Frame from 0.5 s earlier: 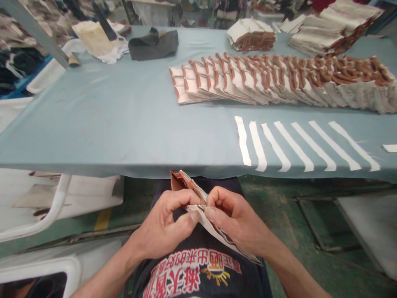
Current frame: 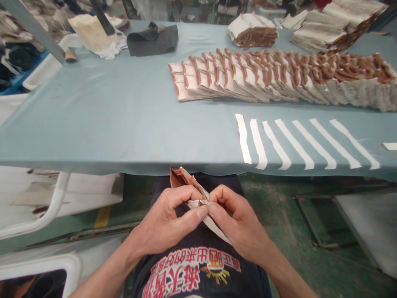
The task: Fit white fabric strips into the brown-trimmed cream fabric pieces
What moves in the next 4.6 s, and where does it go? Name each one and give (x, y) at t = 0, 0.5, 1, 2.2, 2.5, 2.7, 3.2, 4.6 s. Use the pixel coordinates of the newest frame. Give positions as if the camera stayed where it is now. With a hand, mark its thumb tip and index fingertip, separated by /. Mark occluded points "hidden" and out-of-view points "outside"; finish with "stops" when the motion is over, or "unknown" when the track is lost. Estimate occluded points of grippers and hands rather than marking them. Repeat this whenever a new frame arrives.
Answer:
brown-trimmed cream fabric piece: (202, 203) (197, 198) (193, 194) (194, 220) (191, 223) (192, 225) (185, 216) (189, 201)
left hand: (204, 206)/(200, 219) (198, 201)/(201, 213) (194, 194)/(195, 208) (186, 201)/(181, 221) (183, 204)/(173, 219) (180, 201)/(173, 217) (175, 197)/(172, 217) (195, 189)/(195, 210)
right hand: (204, 203)/(214, 215) (207, 201)/(208, 207) (200, 203)/(204, 207) (193, 191)/(198, 201) (189, 190)/(194, 198) (189, 191)/(196, 200) (182, 208)/(191, 217) (199, 207)/(209, 217)

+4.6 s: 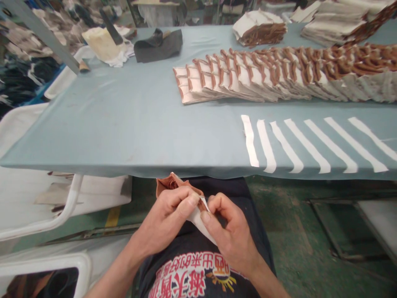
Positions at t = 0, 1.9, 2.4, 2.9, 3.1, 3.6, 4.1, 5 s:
brown-trimmed cream fabric piece: (192, 207) hidden hidden hidden (194, 191) (202, 218) (200, 232) (205, 222)
white fabric strip: (249, 141) (249, 141) (245, 132) (254, 136) (236, 129) (227, 205) (230, 209) (215, 202)
right hand: (203, 213)/(213, 224) (256, 136)/(260, 137) (246, 124)/(250, 128) (246, 118)/(243, 126) (232, 129)/(228, 134) (228, 229)/(216, 217) (230, 235)/(225, 232) (212, 195)/(209, 200)

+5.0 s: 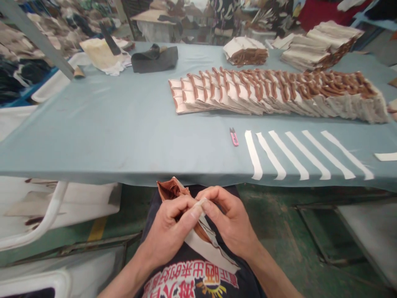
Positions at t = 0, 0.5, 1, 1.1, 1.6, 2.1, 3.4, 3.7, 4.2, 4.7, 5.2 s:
brown-trimmed cream fabric piece: (195, 228) (186, 227) (178, 221) (180, 218) (179, 210) (178, 210) (180, 212) (179, 212) (180, 208) (180, 207) (186, 213)
white fabric strip: (206, 209) (203, 213) (193, 224) (193, 221) (194, 217) (192, 215) (203, 218) (202, 218) (201, 218) (201, 218) (196, 222)
left hand: (198, 205)/(198, 223) (183, 214)/(174, 221) (180, 214)/(181, 230) (183, 212)/(185, 227) (184, 206)/(196, 212) (183, 205)/(193, 210) (181, 211)/(185, 218) (183, 210)/(185, 220) (182, 209)/(185, 221) (179, 213)/(182, 227) (182, 216)/(184, 229)
right hand: (202, 201)/(200, 206) (203, 203)/(203, 211) (192, 217)/(192, 226) (194, 215)/(193, 224) (199, 205)/(195, 211) (197, 201)/(192, 206) (195, 204)/(192, 210) (195, 204)/(191, 208) (193, 205)/(190, 209) (194, 207)/(192, 213) (190, 211)/(195, 211)

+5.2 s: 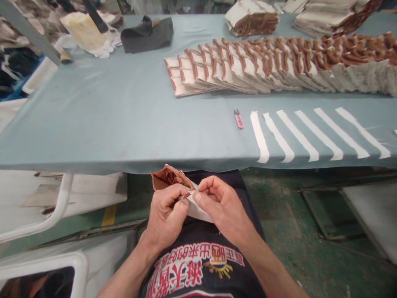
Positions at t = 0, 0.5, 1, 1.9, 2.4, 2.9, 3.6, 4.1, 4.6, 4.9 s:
brown-trimmed cream fabric piece: (189, 197) (195, 208) (192, 217) (182, 219) (182, 214) (187, 213) (183, 224) (181, 231) (187, 237) (190, 239)
white fabric strip: (200, 205) (206, 215) (209, 224) (199, 244) (196, 246) (192, 242) (187, 263) (183, 280) (186, 296) outside
left hand: (186, 200)/(188, 213) (187, 199)/(191, 211) (188, 193)/(186, 207) (174, 197)/(183, 202) (176, 197)/(187, 205) (178, 201)/(197, 199) (181, 214)/(170, 219) (192, 235)/(167, 231) (179, 258)/(153, 263) (199, 272)/(156, 271)
right hand: (193, 195)/(199, 195) (194, 193)/(199, 194) (198, 182)/(206, 181) (189, 196)/(208, 202) (189, 197)/(207, 201) (193, 195)/(201, 200) (202, 214)/(202, 225) (191, 222)/(192, 234) (190, 243)/(194, 249) (198, 243)/(210, 224)

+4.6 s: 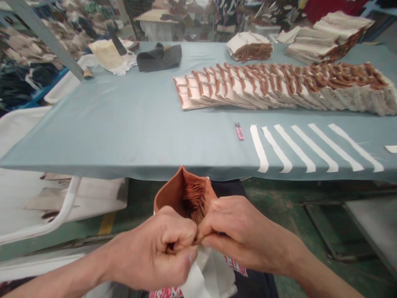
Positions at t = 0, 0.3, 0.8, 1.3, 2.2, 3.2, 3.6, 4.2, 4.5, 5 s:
brown-trimmed cream fabric piece: (195, 232) (199, 233) (192, 219) (209, 230) (214, 225) (202, 217) (193, 222) (182, 226) (185, 228) (197, 222)
white fabric strip: (195, 281) (206, 283) (148, 226) (181, 248) (178, 237) (171, 231) (162, 236) (148, 252) (150, 255) (164, 243)
left hand: (189, 249)/(168, 249) (207, 259)/(172, 255) (157, 183)/(141, 195) (194, 182)/(203, 189) (204, 192)/(211, 199) (198, 182)/(204, 189) (191, 184)/(190, 191) (192, 191)/(189, 195) (202, 199)/(191, 198) (193, 192)/(193, 201)
right hand: (198, 238)/(201, 244) (204, 238)/(215, 223) (218, 199)/(219, 208) (222, 186)/(232, 198) (227, 191)/(230, 198) (212, 186)/(212, 189) (203, 187)/(207, 193) (201, 189)/(206, 198) (204, 193)/(206, 198) (209, 191)/(207, 199)

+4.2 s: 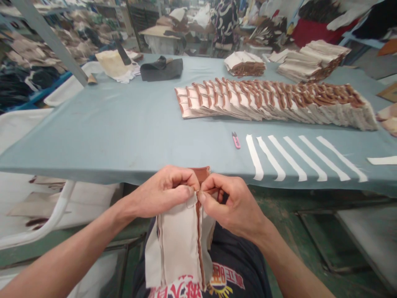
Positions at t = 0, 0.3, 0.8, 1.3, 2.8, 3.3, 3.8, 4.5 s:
brown-trimmed cream fabric piece: (184, 230) (187, 232) (198, 226) (202, 225) (197, 225) (196, 225) (192, 226) (188, 227)
white fabric strip: (152, 255) (154, 257) (167, 246) (174, 246) hidden hidden hidden hidden
left hand: (194, 196)/(191, 199) (203, 204)/(193, 203) (194, 197)/(195, 206) (200, 196)/(202, 207) (191, 206)/(191, 214) (193, 203)/(191, 211) (191, 196)/(188, 206) (188, 196)/(187, 203)
right hand: (202, 195)/(207, 203) (205, 199)/(207, 203) (210, 197)/(208, 204) (215, 195)/(211, 200) (215, 204)/(212, 211) (212, 199)/(216, 209) (204, 201)/(207, 203) (206, 195)/(201, 199)

